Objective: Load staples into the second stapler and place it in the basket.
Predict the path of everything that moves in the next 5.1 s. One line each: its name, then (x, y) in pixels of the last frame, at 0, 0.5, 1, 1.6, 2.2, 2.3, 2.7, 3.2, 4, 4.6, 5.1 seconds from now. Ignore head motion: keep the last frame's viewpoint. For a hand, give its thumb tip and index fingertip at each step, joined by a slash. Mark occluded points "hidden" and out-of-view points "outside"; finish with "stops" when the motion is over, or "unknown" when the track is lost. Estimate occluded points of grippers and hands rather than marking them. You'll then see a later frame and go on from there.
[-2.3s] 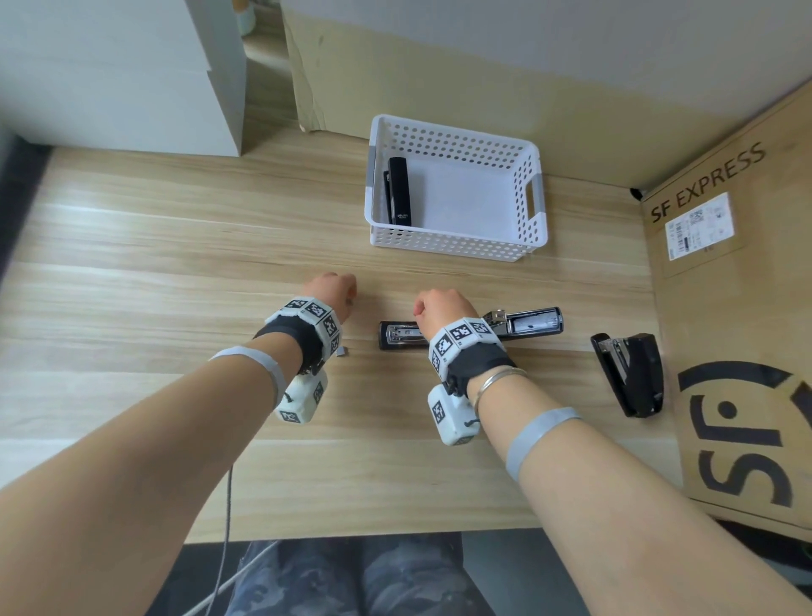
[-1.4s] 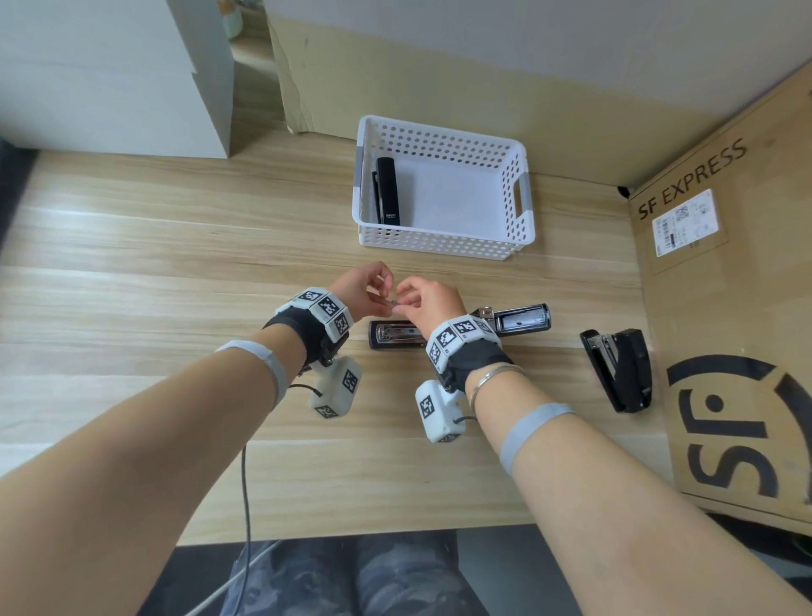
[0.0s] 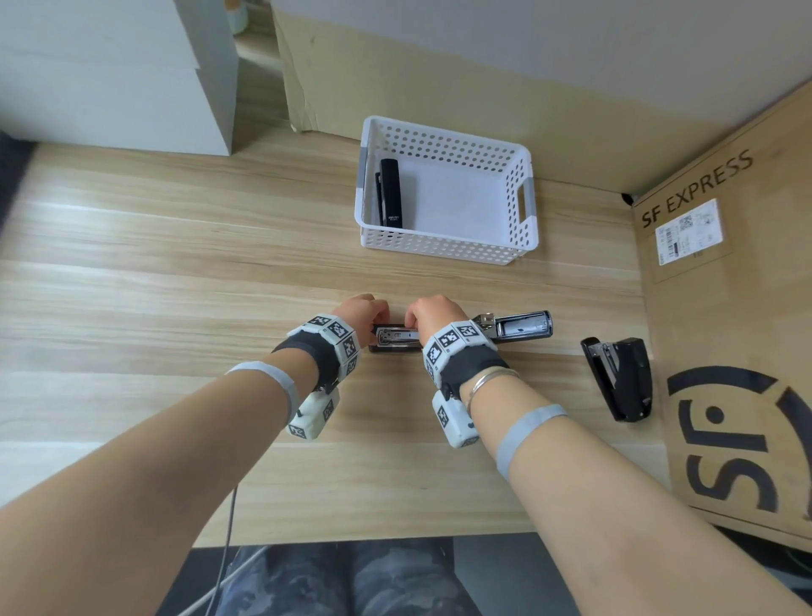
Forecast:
strip of staples: hidden hidden hidden (387, 308) (405, 331) (403, 332) (396, 334) hidden hidden hidden hidden
left hand: (373, 336)/(383, 317) (307, 326)/(325, 321) (333, 326)/(335, 322) (384, 313)/(382, 303) (378, 334)/(382, 320) (375, 331)/(382, 321) (372, 323)/(381, 321) (370, 323)/(379, 323) (321, 326)/(332, 330) (333, 329)/(337, 332) (354, 307)/(359, 305)
right hand: (426, 329)/(404, 324) (417, 325)/(397, 324) (418, 323)/(398, 325) (390, 314)/(389, 304) (401, 333)/(402, 326) (400, 332)/(399, 325) (393, 337)/(394, 328) (400, 330)/(393, 329) (404, 323)/(389, 327) (413, 321)/(394, 328) (397, 316)/(388, 318)

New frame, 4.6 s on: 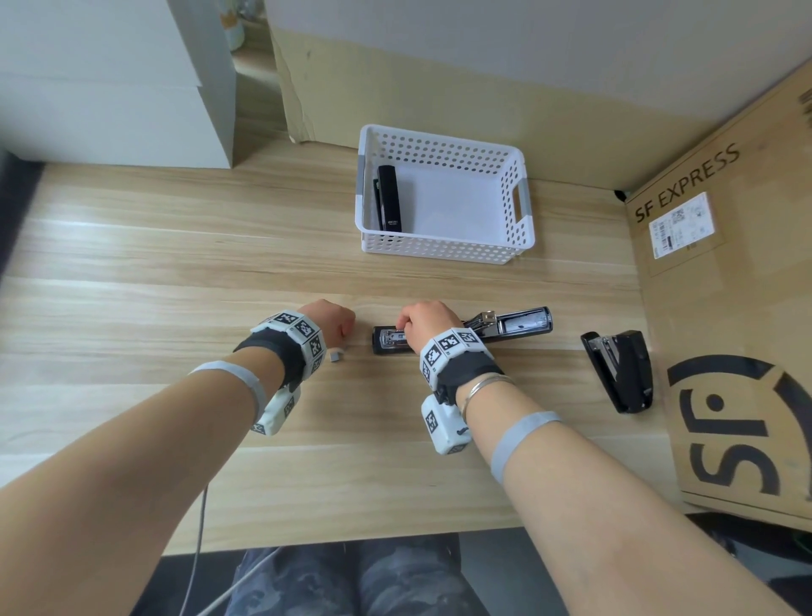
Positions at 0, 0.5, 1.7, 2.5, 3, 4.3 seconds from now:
dark grey stapler: (463, 330) (463, 330) (464, 330) (463, 331) (462, 334) (410, 329)
left hand: (337, 333)/(342, 335) (357, 310)/(362, 308) (383, 345)/(387, 322) (381, 347)/(387, 326) (386, 349)/(393, 317) (386, 347)/(387, 318)
right hand: (416, 321)/(397, 329) (400, 317)/(391, 319) (400, 330)/(396, 329) (434, 312)/(419, 310) (510, 331)/(497, 312) (398, 342)/(400, 315)

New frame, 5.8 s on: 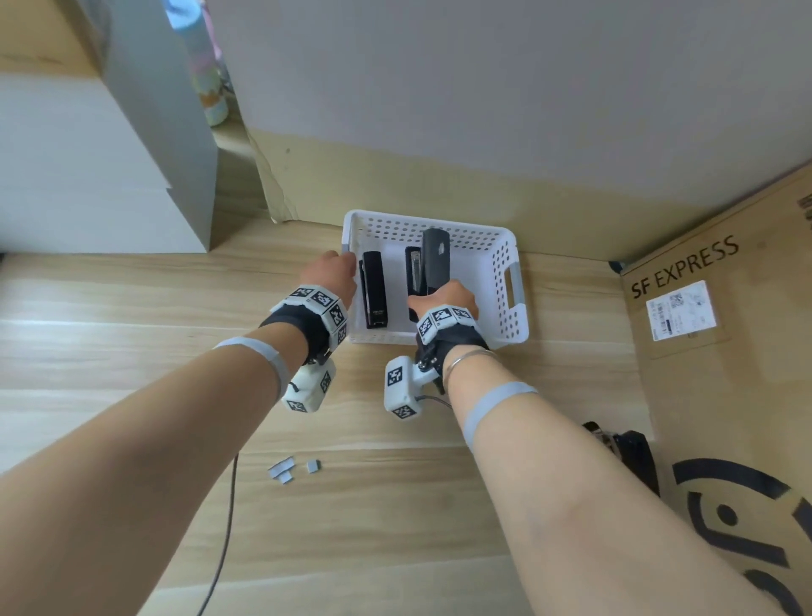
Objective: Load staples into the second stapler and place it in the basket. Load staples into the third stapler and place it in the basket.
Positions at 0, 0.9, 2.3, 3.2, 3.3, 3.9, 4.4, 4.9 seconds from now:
dark grey stapler: (431, 264) (417, 286) stops
large black stapler: (629, 455) (629, 455) (406, 430) (425, 424) (426, 424) (421, 432) (436, 444) (447, 448)
left hand: (344, 273)/(347, 274) (365, 292)/(374, 285) (368, 437)/(379, 404) (391, 447)/(392, 418) (392, 446)/(391, 420) (385, 438)/(384, 418) (370, 451)/(369, 429) (311, 474)/(321, 454)
right hand: (411, 301)/(428, 301) (482, 307)/(490, 296) (421, 430)/(403, 413) (472, 430)/(466, 418) (473, 429)/(467, 419) (440, 455)/(405, 418) (444, 459)/(429, 427) (388, 426)/(371, 419)

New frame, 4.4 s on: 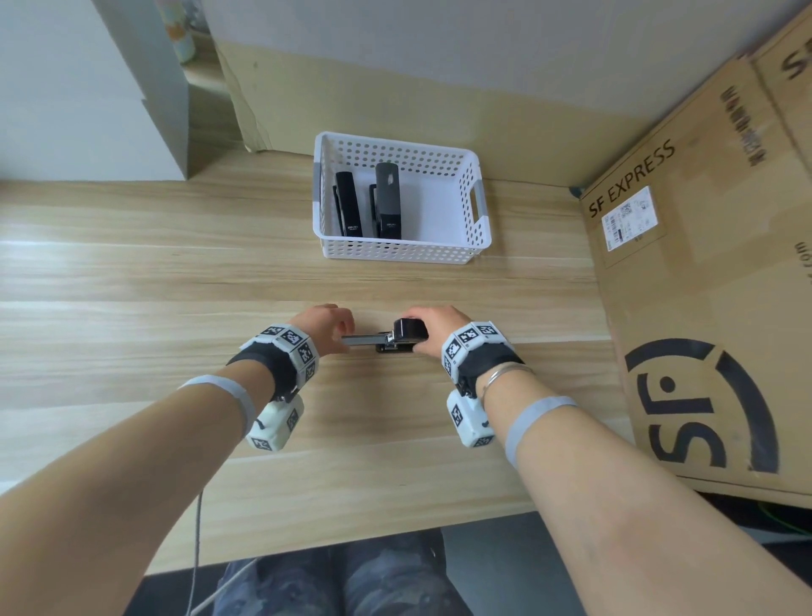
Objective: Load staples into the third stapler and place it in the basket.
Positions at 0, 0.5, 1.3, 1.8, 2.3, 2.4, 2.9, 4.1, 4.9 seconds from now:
strip of staples: hidden hidden (349, 323) (356, 340) (349, 340) (351, 340) hidden hidden hidden
strip of staples: hidden hidden hidden hidden hidden hidden hidden (335, 311) (353, 340)
left hand: (351, 346)/(350, 330) (298, 367)/(306, 354) (349, 332)/(345, 311) (337, 341)/(344, 330) (339, 339)/(345, 331) (337, 339)/(346, 332) (293, 325)/(321, 326) (340, 324)/(343, 316) (339, 344)/(341, 326)
right hand: (418, 347)/(403, 324) (365, 318)/(350, 316) (347, 326)/(347, 313) (366, 334)/(359, 334) (358, 336)/(361, 336) (362, 328)/(361, 336) (388, 330)/(378, 327) (346, 324)/(346, 306) (361, 335)/(360, 339)

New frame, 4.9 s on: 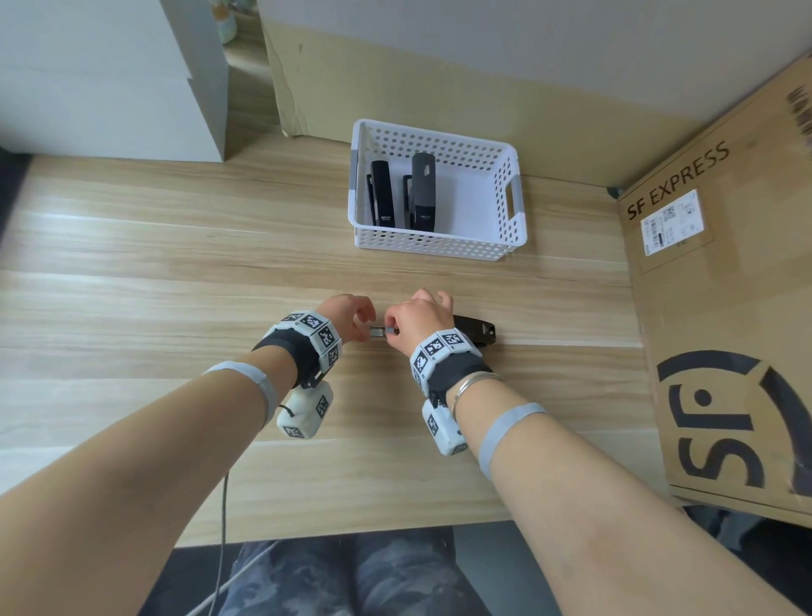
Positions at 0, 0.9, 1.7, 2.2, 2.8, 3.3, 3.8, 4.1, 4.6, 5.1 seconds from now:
strip of staples: hidden hidden hidden (366, 303) (379, 331) (375, 331) hidden hidden hidden hidden
short strip of staples: hidden hidden (304, 357) hidden hidden hidden hidden hidden hidden (374, 304)
left hand: (367, 334)/(369, 317) (363, 330)/(371, 324) (299, 340)/(307, 337) (364, 307)/(368, 289) (363, 330)/(373, 318) (363, 329)/(373, 323) (349, 327)/(359, 319) (306, 352)/(320, 340) (326, 335)/(338, 332) (371, 311)/(369, 307)
right hand: (390, 327)/(388, 331) (418, 331)/(406, 326) (384, 314)/(379, 321) (368, 310)/(368, 302) (384, 322)/(380, 325) (383, 321)/(385, 328) (409, 319)/(397, 321) (395, 313)/(386, 321) (378, 315)/(374, 325) (371, 310)/(372, 299)

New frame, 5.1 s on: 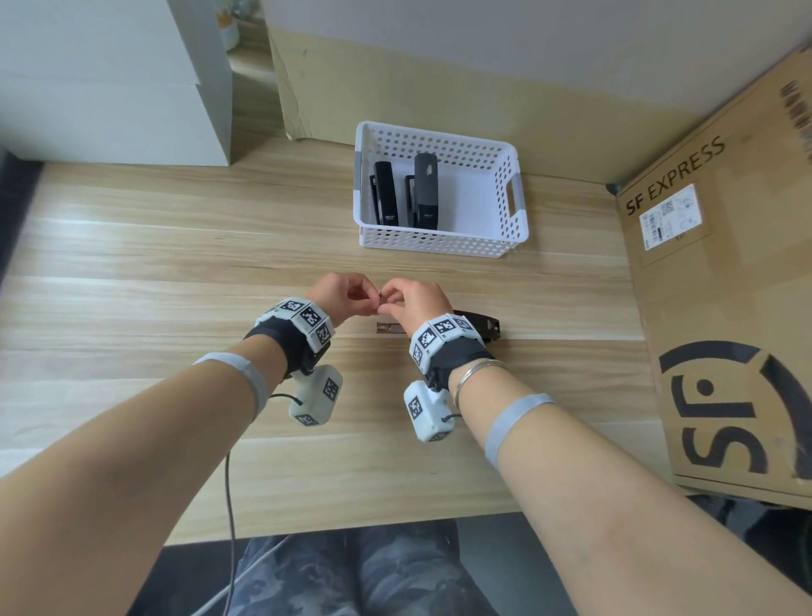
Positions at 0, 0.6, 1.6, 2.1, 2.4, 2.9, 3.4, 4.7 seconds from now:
large black stapler: (457, 325) (457, 325) (457, 325) (457, 325) (446, 329) (451, 327) (434, 327) (483, 176)
short strip of staples: (381, 301) (383, 328) (383, 325) (382, 328) hidden hidden hidden hidden
left hand: (378, 308)/(376, 304) (361, 331)/(368, 327) (361, 332)/(372, 329) (363, 331)/(371, 328) (352, 327)/(371, 337) (367, 326)/(383, 341) (382, 323)/(398, 336) (364, 182)/(373, 175)
right hand: (378, 307)/(379, 296) (390, 322)/(384, 324) (386, 320)/(385, 324) (384, 318)/(389, 324) (432, 295)/(421, 293) (474, 344)/(474, 337) (456, 341)/(459, 336) (480, 180)/(496, 178)

